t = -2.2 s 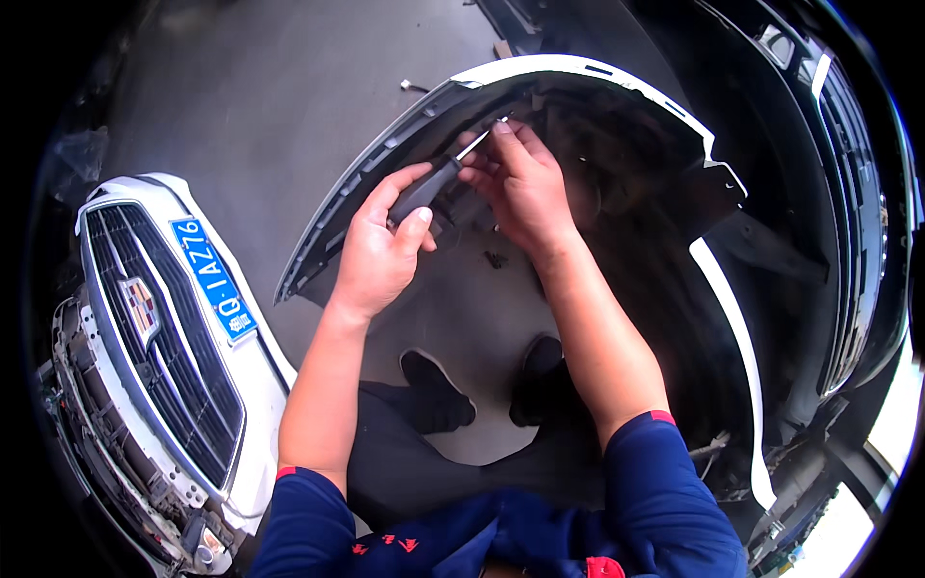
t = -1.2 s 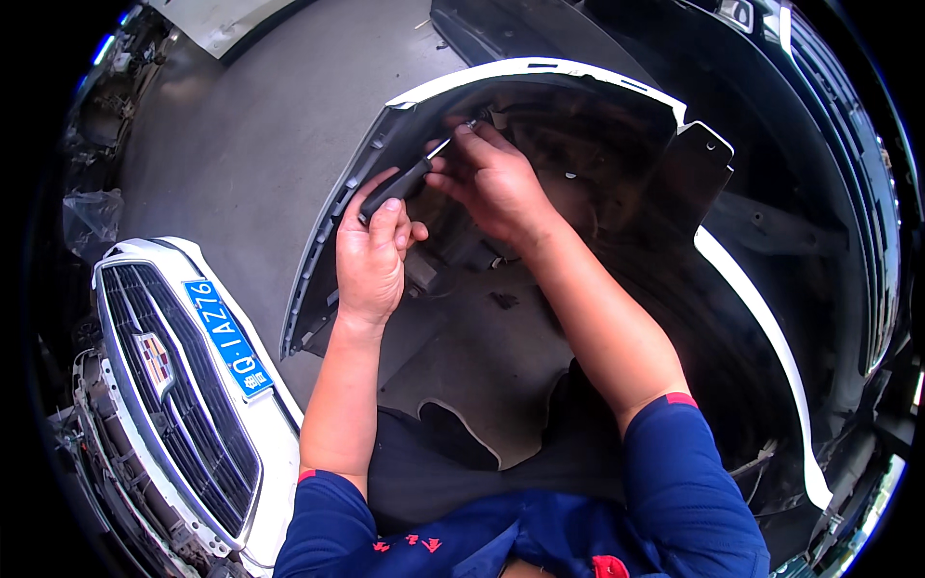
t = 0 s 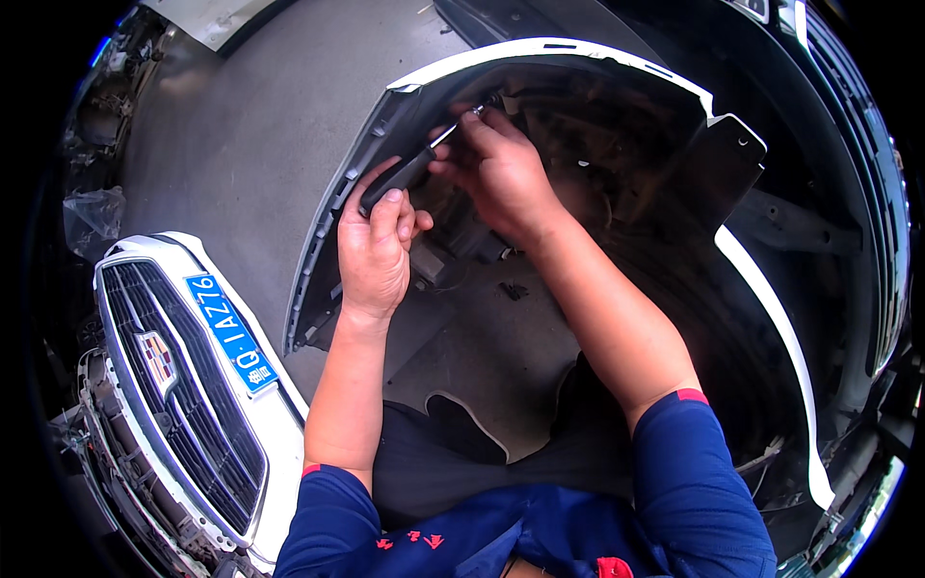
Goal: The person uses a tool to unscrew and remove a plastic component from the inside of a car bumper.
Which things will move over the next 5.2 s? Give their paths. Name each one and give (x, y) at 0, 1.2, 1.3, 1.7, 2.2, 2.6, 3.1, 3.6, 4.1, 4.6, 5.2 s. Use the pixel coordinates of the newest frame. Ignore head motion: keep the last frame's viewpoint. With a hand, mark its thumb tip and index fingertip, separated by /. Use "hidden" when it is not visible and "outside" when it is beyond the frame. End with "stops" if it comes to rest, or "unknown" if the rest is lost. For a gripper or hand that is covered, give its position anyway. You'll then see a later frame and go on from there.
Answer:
left hand: (394, 189)/(403, 159) (377, 178)/(410, 217) (378, 179)/(410, 218) (371, 179)/(399, 240) (376, 180)/(413, 224) (382, 181)/(412, 218) (372, 184)/(414, 216) (382, 178)/(417, 186) (378, 177)/(429, 207) (373, 178)/(417, 186) (398, 188)/(414, 178)
right hand: (471, 112)/(450, 110) (424, 147)/(409, 161) (423, 146)/(416, 169) (433, 139)/(412, 156) (439, 135)/(426, 160) (437, 141)/(415, 159) (442, 137)/(419, 158) (442, 129)/(426, 161) (431, 137)/(418, 168) (425, 152)/(410, 162) (425, 146)/(423, 173)

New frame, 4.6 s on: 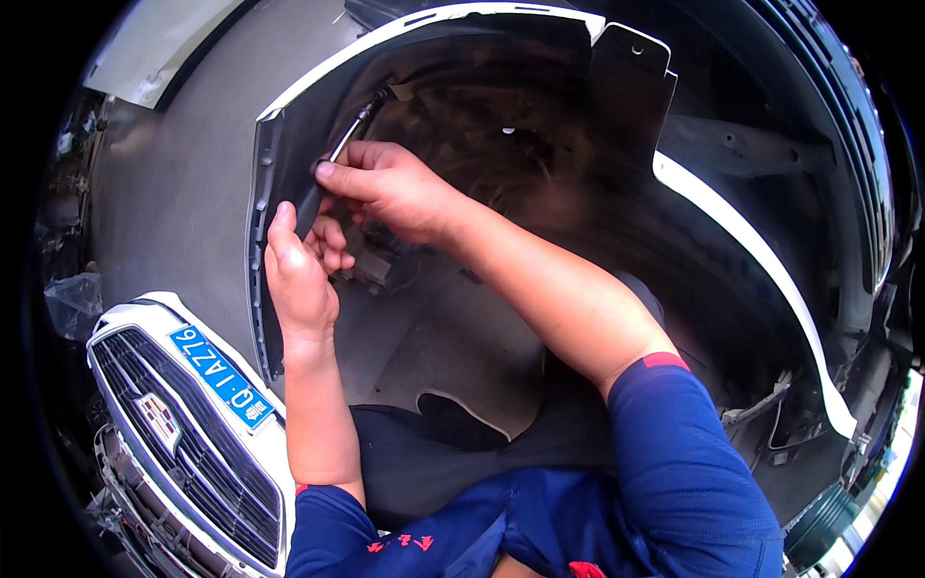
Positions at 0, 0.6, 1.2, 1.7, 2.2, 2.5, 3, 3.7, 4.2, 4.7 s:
left hand: (284, 204)/(330, 199) (308, 208)/(326, 193) (285, 211)/(317, 186) (282, 207)/(322, 193) (282, 209)/(315, 192) (289, 202)/(330, 186) (284, 208)/(338, 198) (290, 209)/(340, 200) (297, 209)/(323, 190) (304, 209)/(321, 183)
right hand: (321, 167)/(316, 179) (322, 161)/(332, 186) (379, 92)/(360, 105) (368, 91)/(357, 100) (372, 91)/(356, 106) (370, 89)/(360, 101) (358, 98)/(348, 115) (370, 87)/(355, 101) stops

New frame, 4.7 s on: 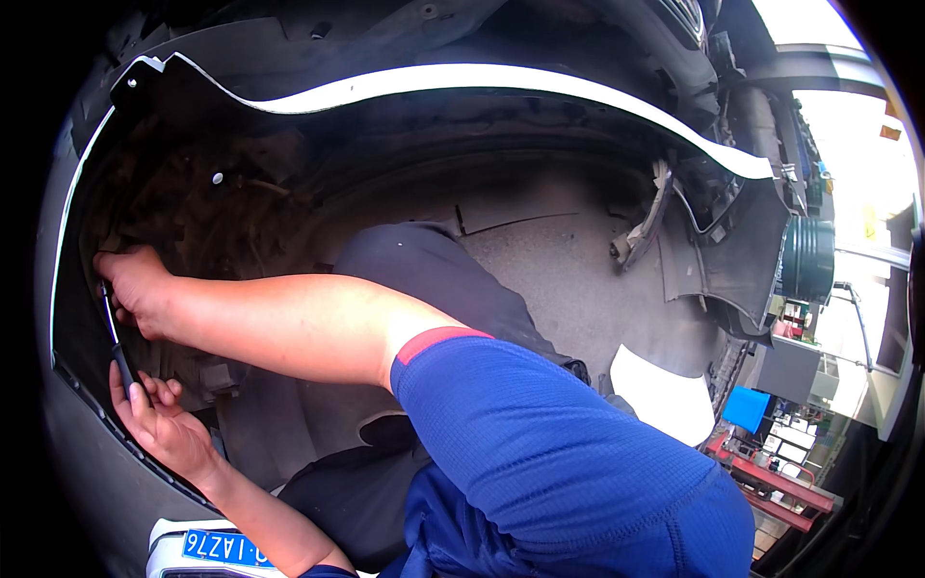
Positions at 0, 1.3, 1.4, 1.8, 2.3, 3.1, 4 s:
black-handled socket screwdriver: (117, 344) (200, 439) (196, 439) (193, 434) (194, 435) (196, 440) (193, 447)
left hand: (126, 388)/(124, 357) (222, 457)/(207, 447) (214, 456)/(205, 448) (211, 453)/(202, 446) (209, 454)/(200, 449) (202, 460)/(223, 465) (194, 478)/(218, 477)
right hand: (102, 253)/(103, 276) (176, 411)/(190, 419) (172, 409)/(185, 418) (170, 401)/(180, 411) (171, 400)/(181, 411) (189, 445)/(193, 443) (180, 453)/(200, 454)

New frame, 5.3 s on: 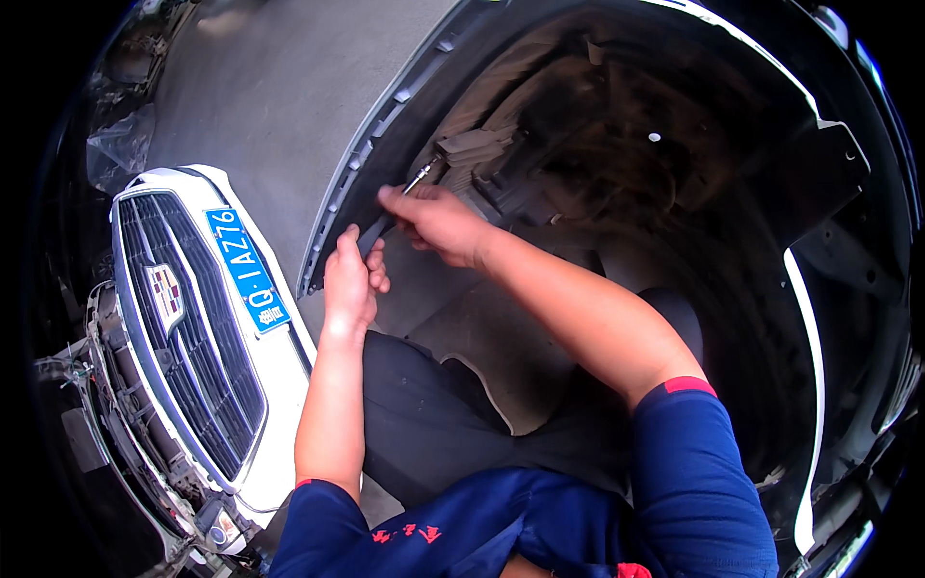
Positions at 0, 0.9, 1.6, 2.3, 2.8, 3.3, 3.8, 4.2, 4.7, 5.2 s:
black-handled socket screwdriver: (390, 212) (391, 222) (392, 214) (395, 209) (390, 214) (389, 217) (398, 227) (398, 269) (400, 266) (413, 254)
left hand: (347, 227)/(374, 243) (372, 236)/(378, 224) (375, 225)/(394, 229) (364, 218)/(391, 212) (368, 225)/(387, 217) (368, 230)/(392, 225) (389, 236)/(406, 236) (396, 284)/(392, 285) (395, 282)/(393, 269) (404, 275)/(401, 260)
right hand: (378, 198)/(379, 214) (382, 199)/(399, 224) (390, 202)/(396, 222) (411, 178)/(401, 191) (441, 150)/(430, 177) (436, 150)/(437, 165) (426, 155)/(424, 166) (499, 248)/(481, 246) (418, 242)/(413, 250) (431, 234)/(425, 238)

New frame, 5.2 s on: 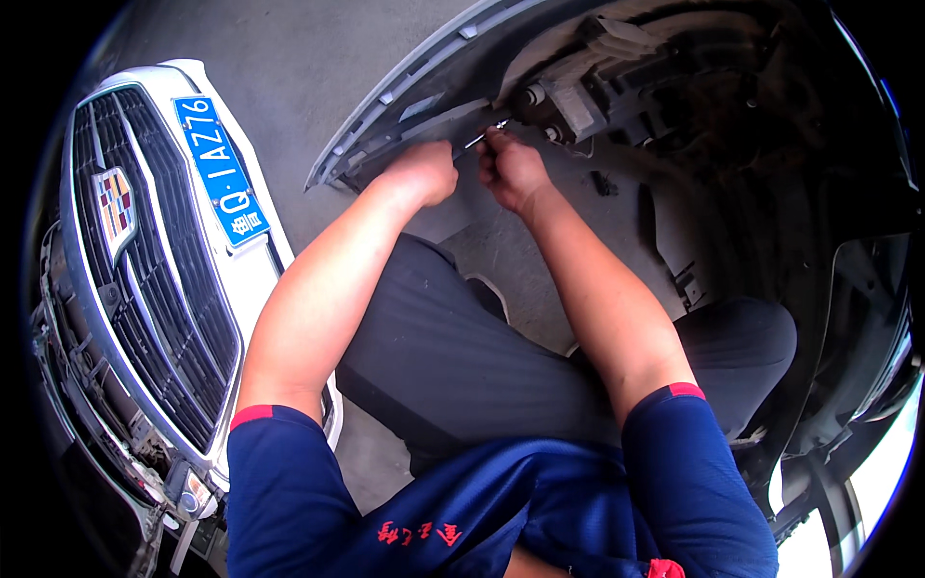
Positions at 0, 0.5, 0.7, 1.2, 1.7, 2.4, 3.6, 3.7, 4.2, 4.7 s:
left hand: (448, 171)/(441, 155) (445, 166)/(437, 150) (446, 165)/(439, 151) (459, 157)/(450, 147) (455, 175)/(443, 153) (456, 169)/(443, 149) (457, 160)/(443, 151) stops
right hand: (490, 129)/(480, 132) (489, 127)/(479, 130) (489, 127)/(481, 130) (471, 138)/(466, 144) (452, 136)/(455, 157) (459, 133)/(454, 150) (482, 124)/(475, 135) (477, 126)/(473, 139) (493, 124)/(488, 136) (494, 120)/(491, 130)

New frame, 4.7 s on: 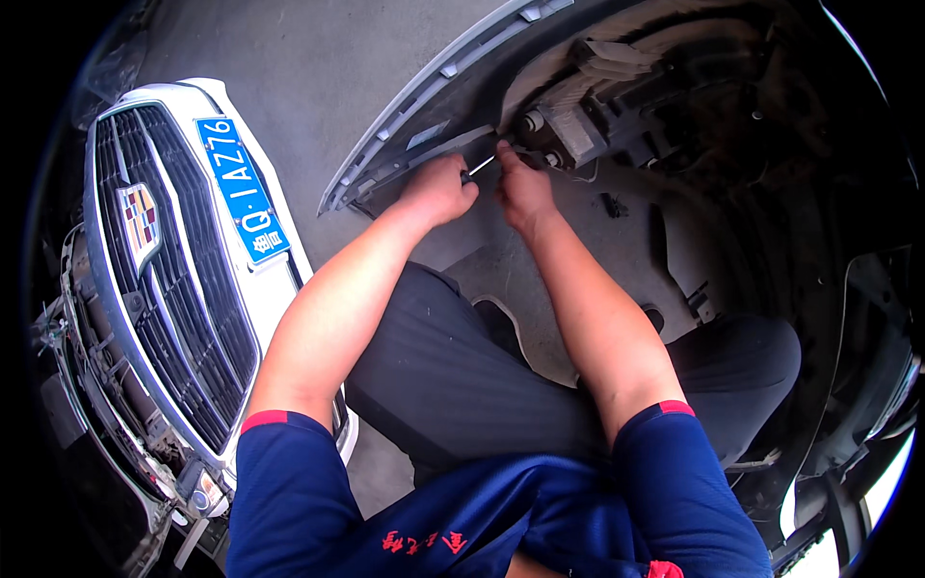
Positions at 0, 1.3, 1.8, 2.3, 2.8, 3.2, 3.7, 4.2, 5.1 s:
black-handled socket screwdriver: (468, 173) (475, 166) (480, 161) (481, 164) (484, 160) (484, 162) (483, 157) (485, 157) (542, 227)
left hand: (471, 183)/(461, 171) (475, 175)/(469, 171) (479, 166)/(474, 164) (483, 166)/(476, 168) (483, 162)/(476, 165) (482, 167)/(476, 166) (481, 160)/(474, 161) (481, 160)/(475, 162) (553, 230)/(544, 247)
right hand: (503, 145)/(500, 155) (498, 143)/(498, 155) (505, 140)/(507, 150) (506, 141)/(509, 149) (509, 139)/(512, 148) (504, 135)/(505, 146) (506, 141)/(506, 150) (506, 138)/(506, 150) (575, 236)/(565, 240)

